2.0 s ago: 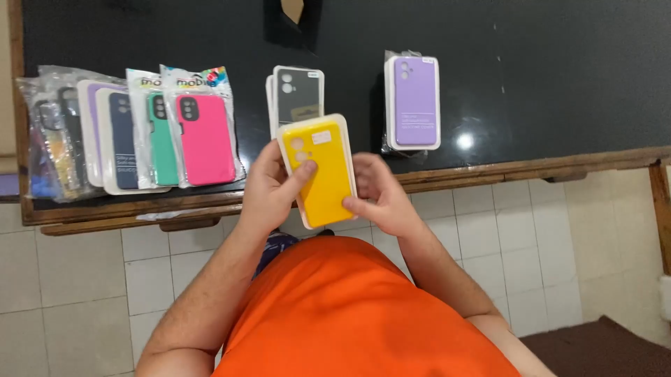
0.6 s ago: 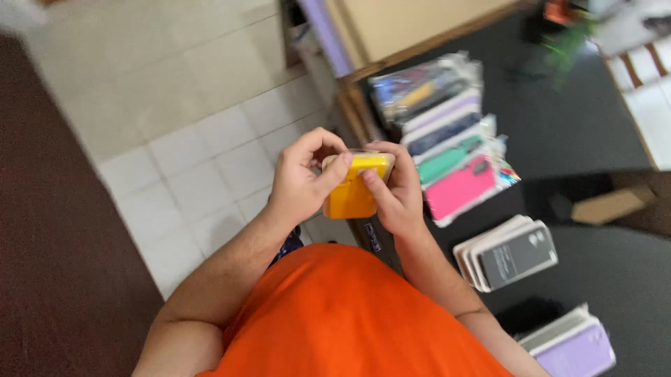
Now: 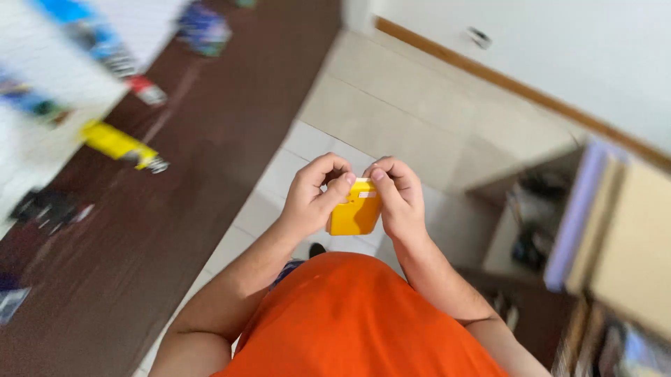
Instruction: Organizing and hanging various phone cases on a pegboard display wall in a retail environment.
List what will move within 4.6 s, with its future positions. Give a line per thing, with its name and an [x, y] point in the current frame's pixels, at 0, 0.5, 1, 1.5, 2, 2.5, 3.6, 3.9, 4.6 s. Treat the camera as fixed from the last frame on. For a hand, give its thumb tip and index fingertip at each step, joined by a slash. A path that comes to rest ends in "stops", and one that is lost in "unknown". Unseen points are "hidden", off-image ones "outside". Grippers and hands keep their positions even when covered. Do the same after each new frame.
yellow phone case in packaging: [355, 207] [176, 137] outside outside outside outside hidden hidden hidden
left hand: [351, 174]/[351, 180] [118, 113]/[121, 112] outside outside outside [197, 264]/[198, 269] outside outside outside
right hand: [378, 171]/[368, 181] [147, 93]/[147, 99] outside outside outside [186, 237]/[183, 234] outside outside outside

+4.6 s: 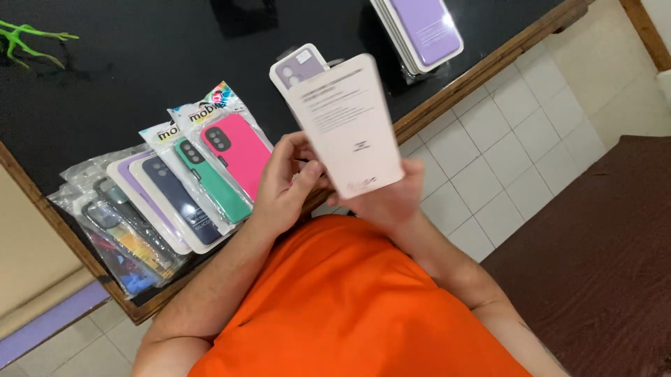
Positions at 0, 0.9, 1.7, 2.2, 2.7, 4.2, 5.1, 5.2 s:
black phone case in packaging: [346, 128] [338, 124] [348, 184] [348, 183] [344, 177] [397, 204] outside outside
left hand: [317, 161]/[319, 137] [316, 166]/[322, 123] [330, 163]/[335, 139] [330, 163]/[330, 130] [328, 161]/[323, 144] [372, 183]/[370, 190] outside outside
right hand: [399, 164]/[352, 125] [347, 199]/[355, 140] [363, 173]/[366, 142] [360, 173]/[374, 131] [363, 175]/[365, 147] [401, 221]/[410, 194] outside outside

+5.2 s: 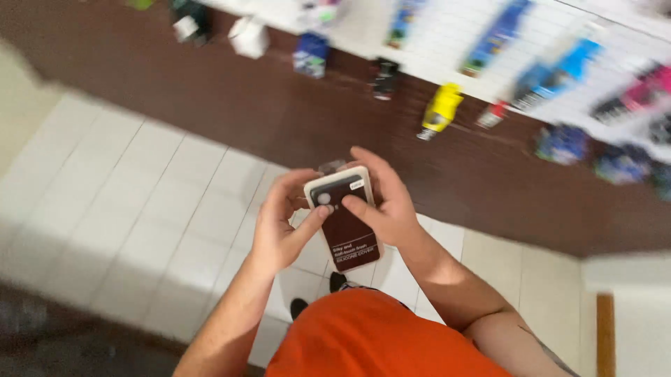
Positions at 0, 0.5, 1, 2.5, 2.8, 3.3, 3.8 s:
black phone case in packaging: [346, 220] [483, 194] [582, 24] outside outside hidden hidden
left hand: [326, 207]/[311, 169] [490, 169]/[512, 145] outside [504, 1]/outside [425, 95]/[427, 58] [314, 261]/[301, 253] outside
right hand: [342, 204]/[354, 151] [488, 179]/[511, 150] outside outside [449, 79]/[458, 52] [332, 229]/[322, 227] outside

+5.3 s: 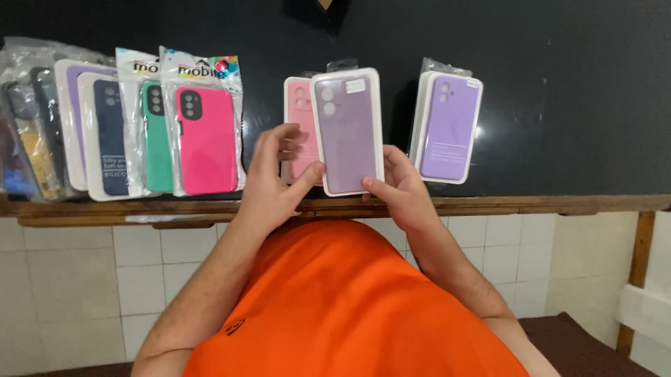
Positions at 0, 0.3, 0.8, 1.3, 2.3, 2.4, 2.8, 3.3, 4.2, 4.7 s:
mauve phone case in packaging: [348, 132] [321, 126] [240, 133] [330, 142] [308, 172] [308, 170] [307, 168] [234, 179] [215, 243] outside
left hand: [321, 167]/[294, 125] [307, 161]/[305, 136] [275, 125]/[288, 145] [303, 142]/[307, 140] [301, 144]/[308, 114] [302, 144]/[308, 115] [298, 135]/[304, 109] [234, 102]/[270, 114] [197, 213]/[183, 187] [170, 374]/[147, 358]
right hand: [360, 181]/[362, 152] [337, 174]/[340, 145] [337, 215]/[318, 190] [345, 178]/[342, 147] [339, 191]/[331, 172] [339, 190]/[330, 171] [339, 189]/[331, 172] [366, 187]/[343, 178] [286, 227]/[276, 203] [235, 330]/[182, 303]

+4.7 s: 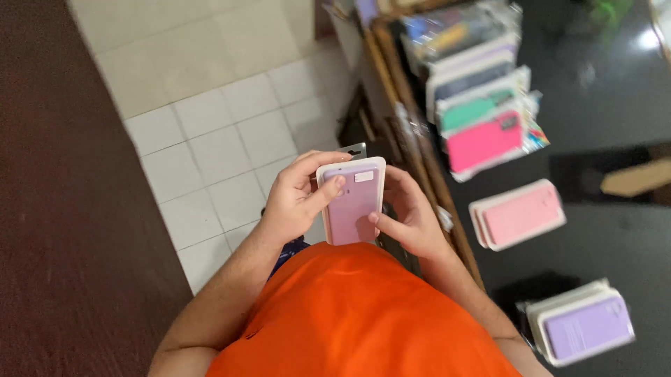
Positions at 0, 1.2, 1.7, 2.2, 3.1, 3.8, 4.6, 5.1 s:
mauve phone case in packaging: [351, 203] outside hidden outside hidden hidden hidden hidden
light pink phone case in packaging: [521, 215] [521, 215] [521, 215] [521, 215] [521, 215] [521, 215] [530, 206] [595, 274]

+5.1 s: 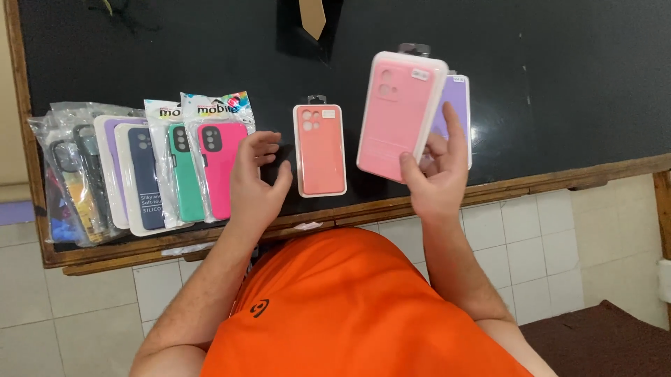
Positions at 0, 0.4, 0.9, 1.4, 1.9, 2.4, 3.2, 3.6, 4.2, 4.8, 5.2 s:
light pink phone case in packaging: [401, 117] [364, 136] [324, 143] [326, 146] [360, 186] [429, 311] outside outside outside outside hidden
left hand: [285, 164]/[272, 134] [296, 169]/[289, 138] [314, 182]/[304, 140] [311, 169]/[295, 156] [351, 172]/[353, 167] [452, 287]/[455, 284] outside outside outside outside unknown
right hand: [400, 156]/[449, 108] [377, 167]/[398, 118] [345, 173]/[360, 135] [343, 171]/[356, 136] [367, 201]/[379, 166] [442, 310]/[479, 293] outside outside outside outside unknown

